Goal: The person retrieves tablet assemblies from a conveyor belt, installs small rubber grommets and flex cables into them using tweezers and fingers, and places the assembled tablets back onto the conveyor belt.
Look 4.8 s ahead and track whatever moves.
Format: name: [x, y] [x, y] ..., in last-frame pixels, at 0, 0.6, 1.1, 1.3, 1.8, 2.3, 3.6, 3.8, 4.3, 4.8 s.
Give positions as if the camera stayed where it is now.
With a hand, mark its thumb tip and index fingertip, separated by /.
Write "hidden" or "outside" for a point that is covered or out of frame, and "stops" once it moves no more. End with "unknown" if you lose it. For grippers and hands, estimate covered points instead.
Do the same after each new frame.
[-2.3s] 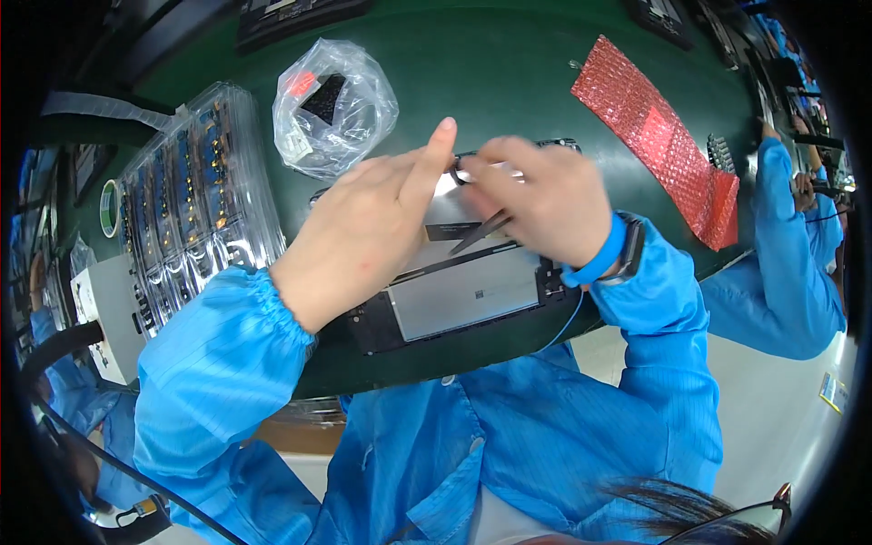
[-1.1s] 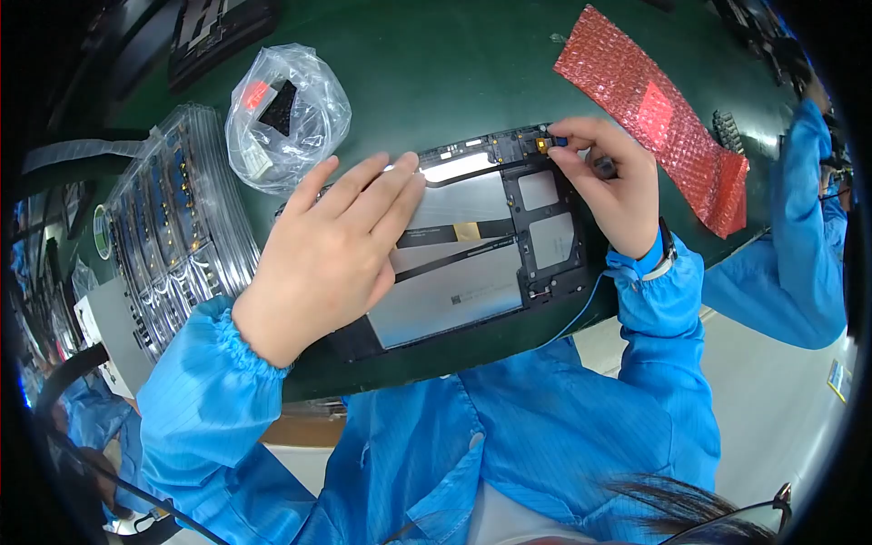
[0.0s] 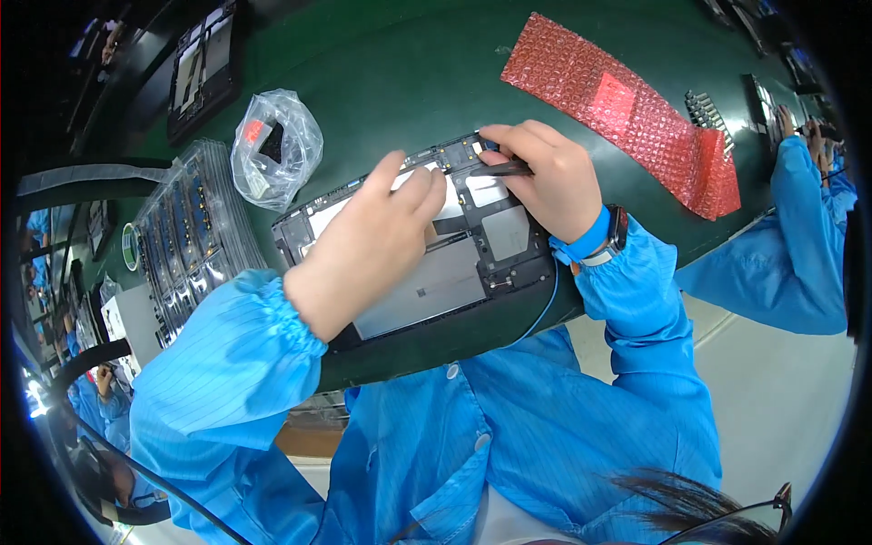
open tablet assembly: [416, 238] [392, 261] [397, 284] [390, 284] [490, 405] [540, 478] [467, 249] [311, 23] [249, 42] [225, 69]
black tweezers: [499, 169] [425, 201] [432, 218] [418, 194] hidden hidden [685, 216] [669, 202] [602, 153] [474, 92]
left hand: [399, 238]/[415, 204] [424, 368]/[443, 330] [409, 355]/[430, 335] [429, 330]/[426, 297] [512, 344]/[563, 347] [513, 353]/[513, 349] [388, 406]/[358, 354] [254, 398]/[224, 352] [112, 208]/[128, 204] [113, 181]/[126, 170]
right hand: [498, 163]/[491, 135] [438, 180]/[397, 167] [443, 199]/[398, 192] [443, 187]/[399, 178] [507, 71]/[444, 0] [497, 114]/[403, 46] [643, 215]/[625, 160] [590, 12]/outside [308, 4]/outside [427, 129]/[375, 100]

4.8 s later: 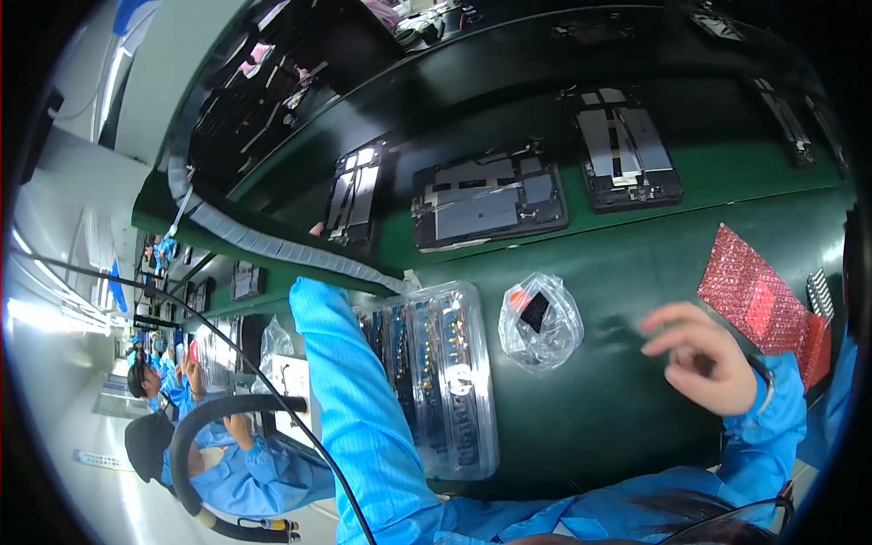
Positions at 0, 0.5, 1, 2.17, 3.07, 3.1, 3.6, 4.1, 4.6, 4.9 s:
open tablet assembly: [354, 195] [352, 192] [251, 275] [623, 419] [594, 435] stops
black tweezers: [702, 362] [761, 359] [754, 454] [736, 396] [695, 388] [672, 357] [598, 302] [590, 300] [609, 505] outside
left hand: [303, 236]/[318, 231] [339, 240]/[331, 219] [256, 255]/[223, 272] [566, 433]/[549, 394] [588, 404]/[569, 375] [587, 391]/[564, 362] [588, 391]/[568, 371] [584, 396]/[567, 370] [497, 494]/[499, 430] [478, 504]/[504, 471]
right hand: [670, 374]/[651, 349] [731, 362]/[723, 339] [722, 451]/[717, 431] [708, 406]/[717, 371] [666, 401]/[645, 396] [631, 375]/[619, 364] [574, 319]/[569, 302] [569, 321]/[563, 308] [600, 491]/[585, 486] [565, 539]/[556, 537]

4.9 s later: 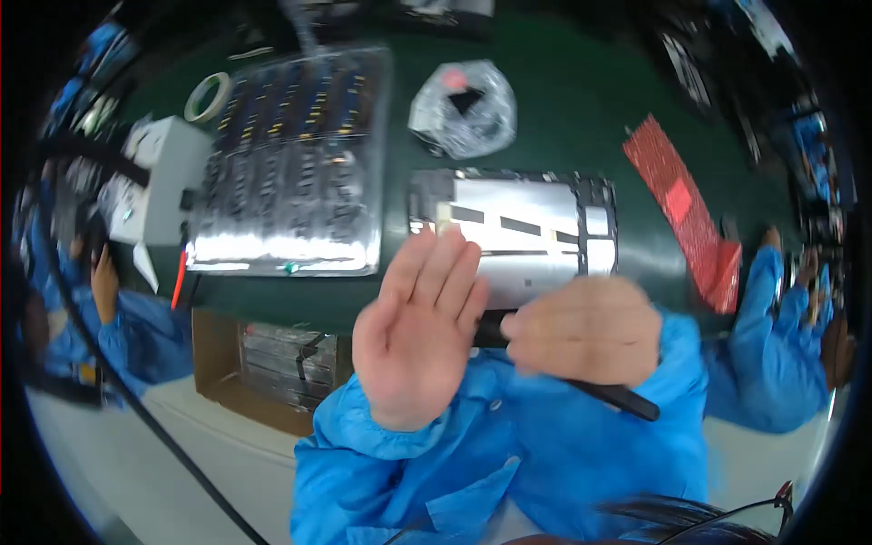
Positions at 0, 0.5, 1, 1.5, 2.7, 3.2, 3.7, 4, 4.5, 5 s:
open tablet assembly: [512, 238] [512, 238] [512, 238] [516, 244] [518, 236] [522, 230] [526, 224] [523, 238] [519, 229] [519, 229]
black tweezers: [586, 381] [183, 353] [248, 375] [608, 171] [592, 187] [580, 179] [682, 198] [659, 292] [684, 288] [684, 312]
left hand: [371, 295]/[420, 224] [173, 382]/[168, 353] [185, 394]/[172, 364] [516, 215]/[507, 194] [514, 215]/[519, 176] unknown
right hand: [528, 362]/[521, 349] [169, 380]/[173, 380] [215, 414]/[213, 409] [574, 179]/[570, 165] [558, 190]/[552, 174] [550, 185]/[546, 168] [633, 195]/[627, 184] [635, 284]/[630, 285] [661, 272]/[655, 266] [656, 271]/[655, 272]

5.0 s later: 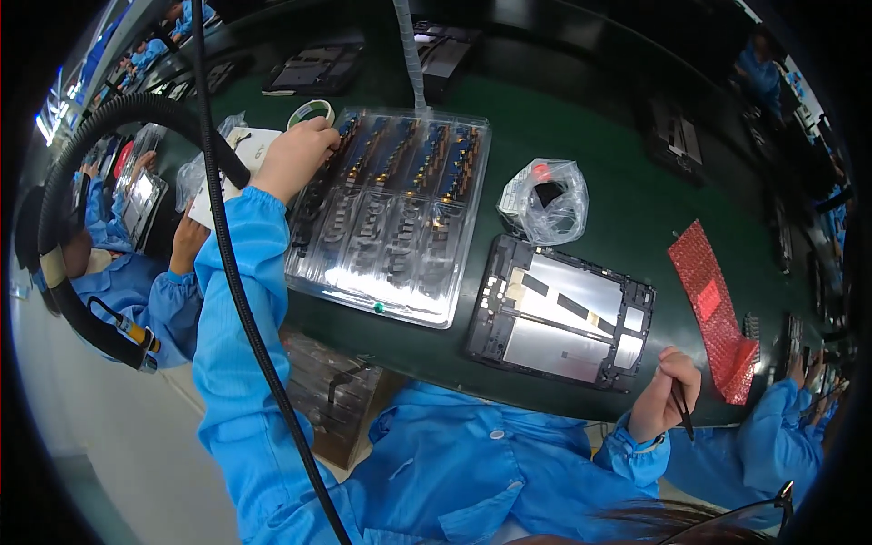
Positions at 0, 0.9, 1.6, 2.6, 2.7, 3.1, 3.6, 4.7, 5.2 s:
black tweezers: [680, 403] [600, 348] [544, 439] [575, 426] [593, 418] [585, 425] [620, 442] [567, 320] [656, 325]
black flex cable with small circuit board: [331, 153] [552, 340] [529, 384] [540, 393] [546, 389] [533, 373] [566, 397] [582, 267] [618, 296]
left hand: [326, 153]/[331, 144] [522, 391]/[540, 385] [484, 374]/[511, 365] [510, 368]/[518, 358] [519, 373]/[526, 364] [520, 368]/[525, 364] [359, 307]/[360, 299] [546, 280]/[577, 253] [555, 293]/[587, 260]
right hand: [663, 367]/[662, 368] [551, 339]/[537, 323] [537, 398]/[540, 382] [529, 424]/[525, 406] [534, 410]/[535, 390] [529, 388]/[537, 374] [567, 401]/[571, 392] [589, 294]/[588, 280] [645, 299]/[645, 277]

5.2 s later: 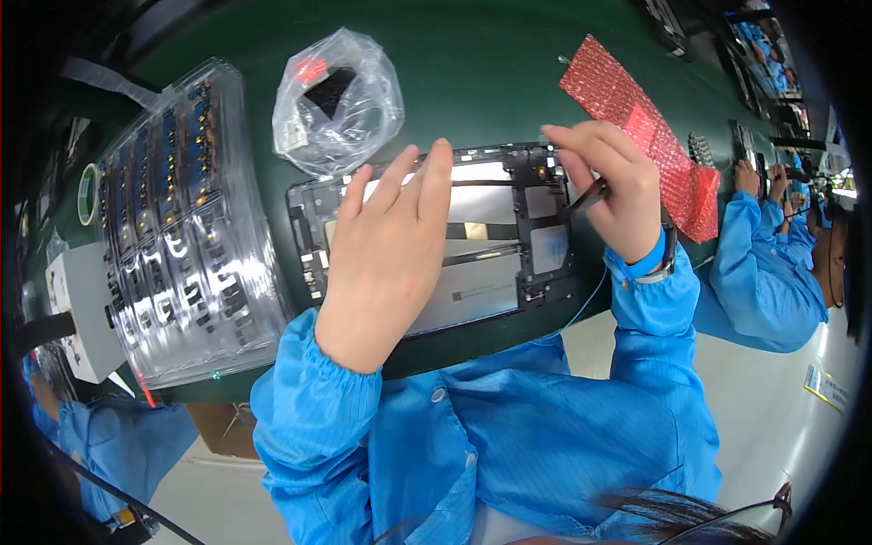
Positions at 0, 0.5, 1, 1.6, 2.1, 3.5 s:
open tablet assembly: [443, 243] [443, 243] [443, 243] [443, 243] [436, 246] [447, 261]
black tweezers: [586, 199] [610, 189] [572, 213] [559, 203] [540, 213] [476, 215]
black flex cable with small circuit board: [511, 180] [533, 168] [523, 164] [520, 163] hidden hidden
left hand: [414, 213]/[439, 149] [411, 230]/[439, 176] [421, 227]/[432, 191] [448, 232]/[453, 199] [449, 333]/[474, 280] [467, 329]/[437, 292]
right hand: [556, 165]/[544, 137] [565, 176]/[561, 156] [548, 184]/[551, 156] [545, 176]/[550, 152] [532, 176]/[512, 144] [490, 192]/[448, 169]

